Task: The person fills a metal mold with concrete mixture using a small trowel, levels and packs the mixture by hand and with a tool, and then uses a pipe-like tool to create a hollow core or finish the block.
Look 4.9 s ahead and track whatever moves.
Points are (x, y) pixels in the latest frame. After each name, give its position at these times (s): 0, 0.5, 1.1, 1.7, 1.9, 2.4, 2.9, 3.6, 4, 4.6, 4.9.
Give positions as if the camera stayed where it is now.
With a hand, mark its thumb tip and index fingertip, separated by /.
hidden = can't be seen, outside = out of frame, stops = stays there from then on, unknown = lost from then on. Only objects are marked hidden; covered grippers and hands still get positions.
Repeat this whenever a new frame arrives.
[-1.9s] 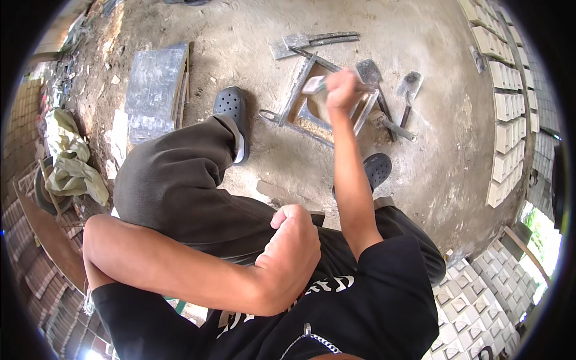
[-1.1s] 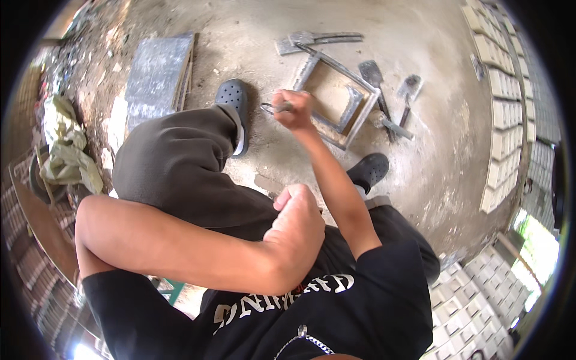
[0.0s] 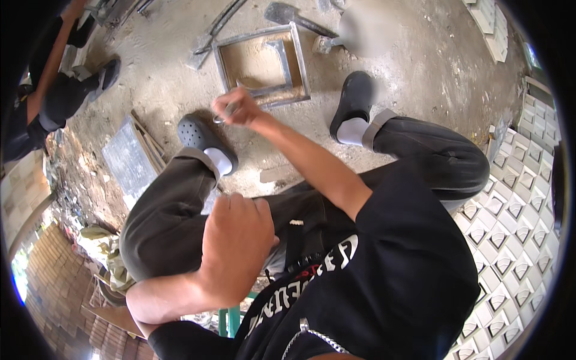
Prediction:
small paintbrush with green-banded handle: (234, 106) (239, 74) (243, 82) (239, 124) (252, 134) (259, 109) (263, 102) (263, 147) (256, 145) (247, 133) (244, 129)
left hand: (272, 245)/(252, 229) (268, 228)/(257, 219) (268, 233)/(263, 230) (280, 233)/(266, 226) (277, 234)/(265, 227) (275, 239)/(271, 228) (275, 241)/(271, 228) (270, 234)/(268, 222) (265, 236)/(261, 225) (275, 233)/(263, 219) (276, 231)/(262, 214)
right hand: (213, 113)/(220, 118) (222, 71)/(237, 86) (236, 68)/(245, 86) (211, 133)/(240, 131) (229, 141)/(252, 139) (243, 109)/(254, 112) (240, 102)/(257, 107) (246, 150)/(256, 148) (242, 154)/(255, 152) (234, 148)/(249, 144) (233, 139)/(240, 137)

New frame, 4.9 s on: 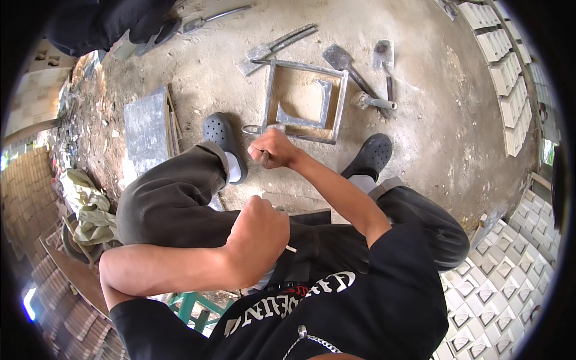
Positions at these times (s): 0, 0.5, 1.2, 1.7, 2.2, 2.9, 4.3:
small paintbrush with green-banded handle: (269, 147) (297, 113) (281, 106) (282, 113) (286, 118) (281, 159) (275, 150)
right hand: (256, 153)/(264, 153) (284, 106)/(293, 124) (264, 109)/(278, 120) (271, 105)/(281, 120) (274, 112)/(284, 123) (263, 156)/(271, 160) (259, 164)/(260, 165)

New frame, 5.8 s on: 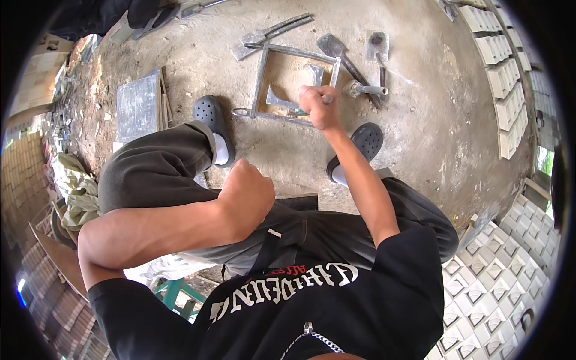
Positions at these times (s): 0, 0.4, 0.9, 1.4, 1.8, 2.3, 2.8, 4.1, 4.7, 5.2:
small paintbrush with green-banded handle: (311, 106) (306, 103) (285, 131) (287, 141) (325, 116) (325, 110) (330, 110) (336, 112) (345, 108) (330, 101)
left hand: (256, 222)/(246, 199) (255, 222)/(246, 200) (258, 218)/(249, 197) (250, 228)/(242, 204) (257, 223)/(246, 202) (262, 221)/(251, 200) (259, 225)/(248, 206) (259, 231)/(252, 209) stops
right hand: (301, 86)/(312, 108) (293, 84)/(301, 106) (270, 121)/(282, 131) (269, 131)/(285, 143) (317, 102)/(324, 122) (316, 98)/(321, 116) (324, 94)/(333, 115) (338, 92)/(330, 110) (350, 87)/(341, 108) (331, 80)/(327, 102)

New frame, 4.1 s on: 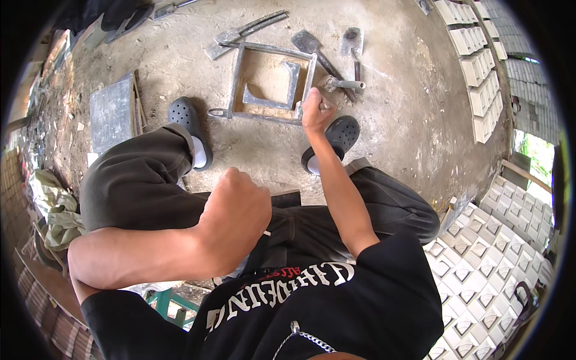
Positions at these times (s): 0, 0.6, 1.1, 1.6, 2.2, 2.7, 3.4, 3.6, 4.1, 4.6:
small paintbrush with green-banded handle: (312, 107) (322, 102) (307, 97) (323, 89) (319, 68) (320, 59) (316, 59) (318, 54) (313, 58) (309, 51)
left hand: (249, 234)/(240, 213) (249, 235)/(238, 213) (248, 232)/(239, 215) (242, 230)/(237, 220) (248, 227)/(238, 209) (249, 224)/(239, 208) stops
right hand: (314, 87)/(306, 106) (326, 82)/(318, 103) (306, 75)/(303, 98) (326, 66)/(316, 85) (316, 46)/(313, 66) (316, 37)/(312, 55) (314, 38)/(314, 56) (314, 33)/(313, 52) (311, 35)/(312, 51) (303, 33)/(310, 51)

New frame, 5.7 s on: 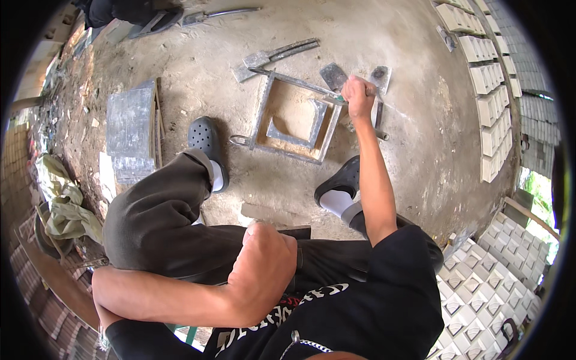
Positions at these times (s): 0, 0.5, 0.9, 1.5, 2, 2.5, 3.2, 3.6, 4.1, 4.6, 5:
small paintbrush with green-banded handle: (349, 95) (334, 87) (326, 84) (315, 90) (311, 93) (289, 104) (292, 109) (286, 113) (270, 108) (265, 126) (270, 138)
left hand: (268, 259)/(266, 251) (269, 262)/(269, 253) (269, 268)/(270, 260) (267, 277)/(265, 266) (267, 275)/(266, 268) (265, 281)/(264, 275) (268, 279)/(266, 273) (268, 283)/(266, 277) (271, 285)/(275, 270) (273, 269)/(267, 263) (277, 257)/(272, 250)
right hand: (346, 76)/(348, 94) (332, 74)/(336, 91) (334, 59)/(334, 80) (325, 64)/(320, 83) (316, 67)/(315, 85) (295, 82)/(294, 103) (310, 86)/(305, 106) (298, 84)/(295, 105) (266, 74)/(272, 101) (254, 111)/(267, 131) (259, 122)/(269, 138)

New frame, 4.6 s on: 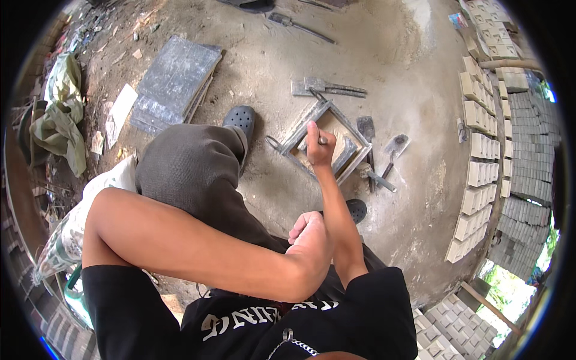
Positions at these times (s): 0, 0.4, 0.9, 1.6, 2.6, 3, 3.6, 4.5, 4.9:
small paintbrush with green-banded handle: (312, 142) (311, 154) (367, 169) (349, 183) (342, 178) (334, 170) (338, 173) (314, 155) (361, 194)
left hand: (292, 262)/(288, 255) (294, 254)/(290, 247) (267, 258)/(268, 238) (267, 247)/(269, 229) (278, 253)/(277, 244) (287, 263)/(285, 257) (294, 278)/(292, 270) (288, 270)/(286, 264) (275, 265)/(282, 245)
right hand: (311, 126)/(311, 147) (310, 137)/(309, 154) (377, 150)/(369, 169) (352, 171)/(345, 187) (347, 161)/(343, 178) (335, 154)/(333, 170) (335, 159)/(330, 171) (311, 142)/(306, 149) (388, 190)/(376, 199)

